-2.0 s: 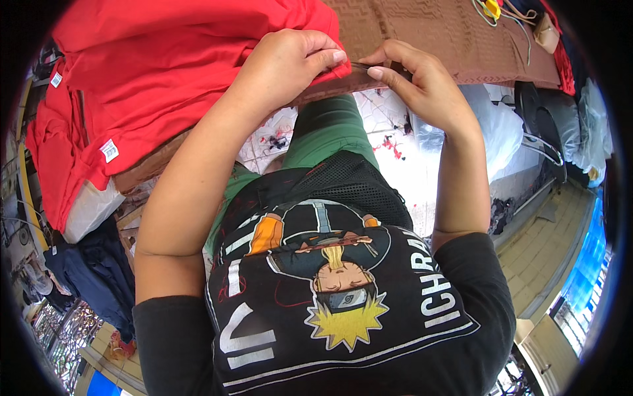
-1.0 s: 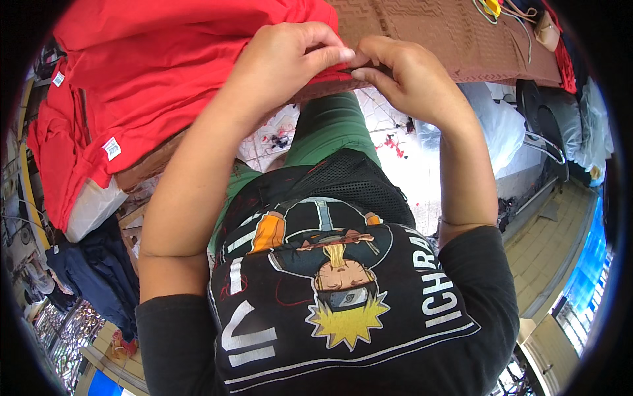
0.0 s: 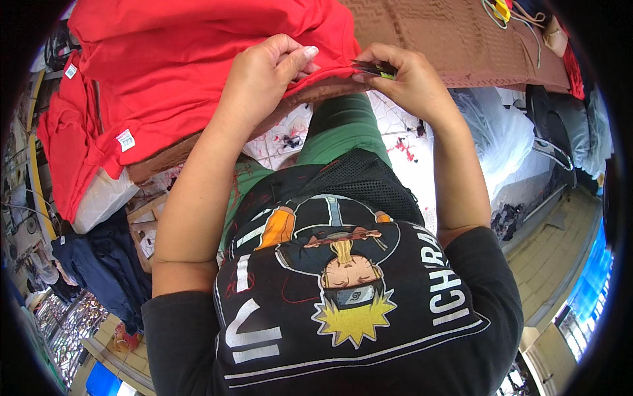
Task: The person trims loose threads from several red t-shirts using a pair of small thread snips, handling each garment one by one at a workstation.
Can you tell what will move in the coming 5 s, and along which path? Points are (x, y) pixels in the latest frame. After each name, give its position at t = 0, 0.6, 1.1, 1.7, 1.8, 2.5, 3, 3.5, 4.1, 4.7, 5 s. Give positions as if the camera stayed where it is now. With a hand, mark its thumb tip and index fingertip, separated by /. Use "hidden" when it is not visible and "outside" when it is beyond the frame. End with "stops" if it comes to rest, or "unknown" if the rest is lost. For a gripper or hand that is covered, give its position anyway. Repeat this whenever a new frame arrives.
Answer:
red t-shirt: (213, 35) (208, 42) (197, 42) (196, 26) (177, 15) outside outside (205, 0) outside outside outside
small thread snips: (380, 69) (345, 69) (365, 60) (456, 45) (467, 30) (385, 21) (383, 22) (387, 31) (374, 52) (406, 51) (392, 38)
left hand: (310, 50)/(306, 60) (315, 47)/(309, 60) (294, 70)/(278, 82) (226, 103)/(228, 81) (291, 78)/(296, 62) (310, 17)/(308, 12) (323, 55)/(299, 27) (316, 38)/(317, 38) (350, 81)/(328, 88) (324, 47)/(319, 37) (329, 49)/(332, 30)
right hand: (361, 77)/(361, 61) (340, 73)/(339, 61) (354, 61)/(352, 48) (440, 49)/(441, 29) (459, 37)/(456, 14) (350, 16)/(351, 35) (351, 13)/(342, 31) (351, 26)/(349, 38) (366, 56)/(377, 43) (371, 51)/(373, 29) (350, 35)/(352, 25)

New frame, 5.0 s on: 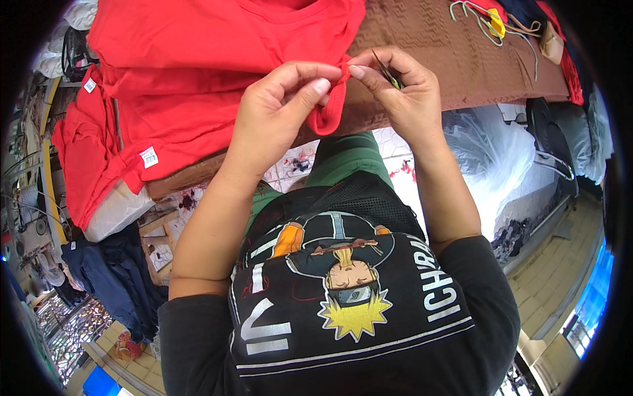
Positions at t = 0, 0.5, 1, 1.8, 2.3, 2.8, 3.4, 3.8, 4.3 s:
red t-shirt: (226, 35) (220, 33) (223, 31) outside outside (218, 69) (218, 69) (251, 71) (265, 72)
small thread snips: (389, 74) (380, 75) (370, 80) (410, 60) hidden (476, 44) (448, 32) (415, 23) (416, 37)
left hand: (333, 88)/(335, 69) (338, 88)/(329, 65) (334, 91)/(327, 66) (336, 22)/(323, 9) (170, 12)/(128, 37) (294, 267)/(321, 212) outside (195, 78)/(180, 54) (213, 40)/(208, 20)
right hand: (351, 73)/(353, 63) (360, 78)/(362, 60) (351, 89)/(351, 69) (378, 52)/(384, 50) unknown

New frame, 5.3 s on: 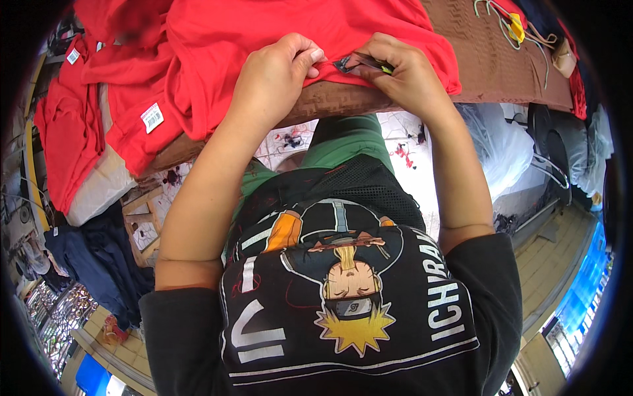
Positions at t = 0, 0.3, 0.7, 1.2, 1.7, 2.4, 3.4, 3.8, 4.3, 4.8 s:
red t-shirt: (292, 25) (290, 23) (286, 23) (285, 31) (286, 34) (280, 36) (279, 33) (261, 80) (269, 69) (285, 36)
small thread snips: (376, 65) (364, 62) (355, 59) (378, 49) (353, 66) (348, 62) (344, 68) (359, 64) (461, 17) (423, 17)
left hand: (317, 53)/(312, 54) (316, 50)/(313, 53) (321, 49)/(315, 51) (280, 83)/(276, 107) (309, 81)/(305, 69) (306, 75)/(305, 65) (299, 64)/(295, 65) (133, 157)/(145, 123) (208, 72)/(209, 57) (257, 62)/(252, 38)
right hand: (358, 70)/(355, 60) (344, 67)/(355, 59) (336, 64)/(350, 58) (353, 67)/(362, 50) (343, 76)/(334, 59) (327, 76)/(328, 47) (331, 72)/(327, 60) (338, 76)/(336, 52) (442, 19)/(433, 1) (422, 26)/(400, 10)

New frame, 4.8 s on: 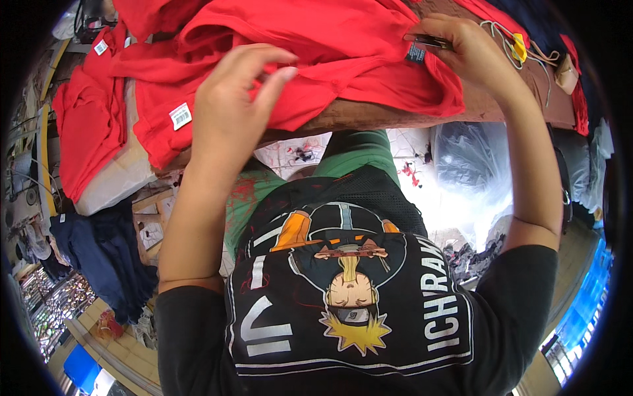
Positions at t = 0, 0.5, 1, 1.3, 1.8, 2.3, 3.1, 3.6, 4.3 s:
red t-shirt: (316, 54) (313, 47) (314, 48) (313, 47) (310, 38) (310, 42) (343, 42) (339, 44) (308, 52)
small thread snips: (433, 42) (371, 88) (369, 81) (366, 79) (379, 78) (362, 80) (369, 83) (365, 75) (370, 67)
left hand: (287, 75)/(283, 52) (328, 97)/(333, 67) (332, 95)/(335, 78) (337, 84)/(333, 75) (330, 69)/(327, 74) (330, 70)/(328, 75) (331, 75)/(328, 76) (320, 66)/(315, 49) (325, 101)/(316, 74)
right hand: (432, 50)/(413, 35) (363, 90)/(347, 76) (360, 84)/(356, 72) (358, 83)/(350, 69) (364, 86)/(366, 73) (352, 84)/(351, 76) (356, 90)/(357, 78) (347, 78)/(339, 64) (348, 73)/(351, 70)

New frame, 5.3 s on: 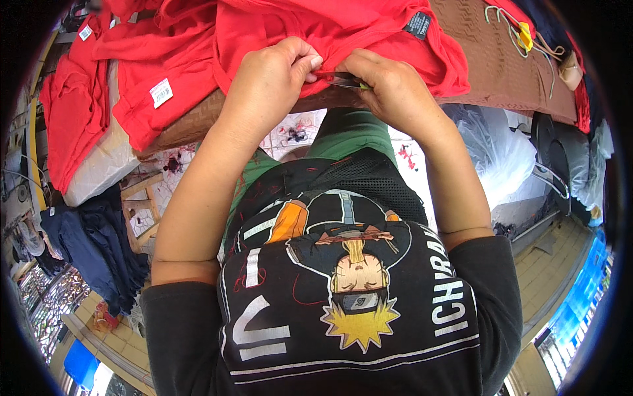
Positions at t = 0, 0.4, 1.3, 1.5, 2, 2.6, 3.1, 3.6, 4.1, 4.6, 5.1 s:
small thread snips: (354, 83) (361, 66) (371, 62) (368, 62) (371, 57) (368, 62) (358, 64) (355, 69) (365, 71) (369, 63) (375, 64)
left hand: (318, 60)/(310, 58) (318, 61)/(312, 58) (335, 82)/(323, 50) (337, 83)/(329, 53) (329, 68)/(323, 57) (327, 63)/(320, 58) (325, 55)/(320, 51) (325, 52)/(317, 51) (309, 59)/(316, 58) (319, 65)/(322, 54) (318, 65)/(320, 60)
right hand: (353, 85)/(340, 69) (352, 72)/(353, 58) (360, 68)/(364, 55) (358, 64)/(362, 54) (355, 60)/(356, 50) (356, 65)/(353, 56) (347, 69)/(346, 57) (346, 73)/(346, 62) (346, 76)/(337, 58) (345, 69)/(344, 55) (363, 76)/(365, 53)

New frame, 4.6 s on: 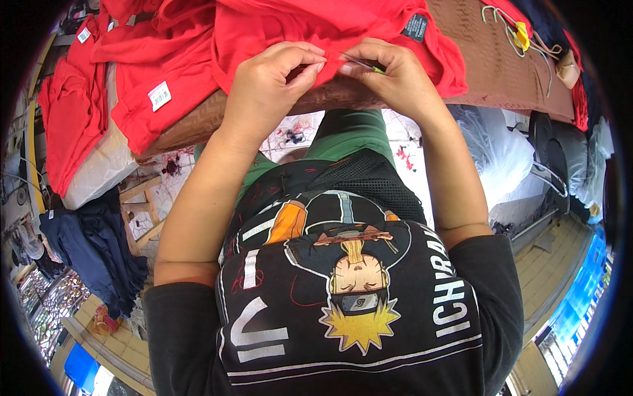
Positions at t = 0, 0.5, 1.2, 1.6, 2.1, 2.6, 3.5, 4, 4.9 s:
red t-shirt: (302, 24) (301, 21) (302, 22) (304, 22) (328, 48) (308, 14) (309, 21) stops
small thread snips: (367, 65) (373, 66) (374, 70) (366, 76) (395, 54) (381, 59) (363, 70) (362, 72) (355, 67)
left hand: (317, 68)/(320, 56) (316, 67)/(318, 62) (319, 65)/(321, 60) (320, 65)/(322, 58) (252, 58)/(267, 93) (313, 69)/(313, 39) (314, 60)/(316, 55) (321, 65)/(318, 64) (324, 59)/(322, 64)
right hand: (343, 71)/(342, 57) (361, 78)/(362, 55) (363, 81)/(365, 63) (356, 87)/(355, 68) (385, 67)/(381, 44) (359, 75)/(362, 53) (340, 80)/(344, 72) (338, 86)/(345, 77) (339, 78)/(337, 66)

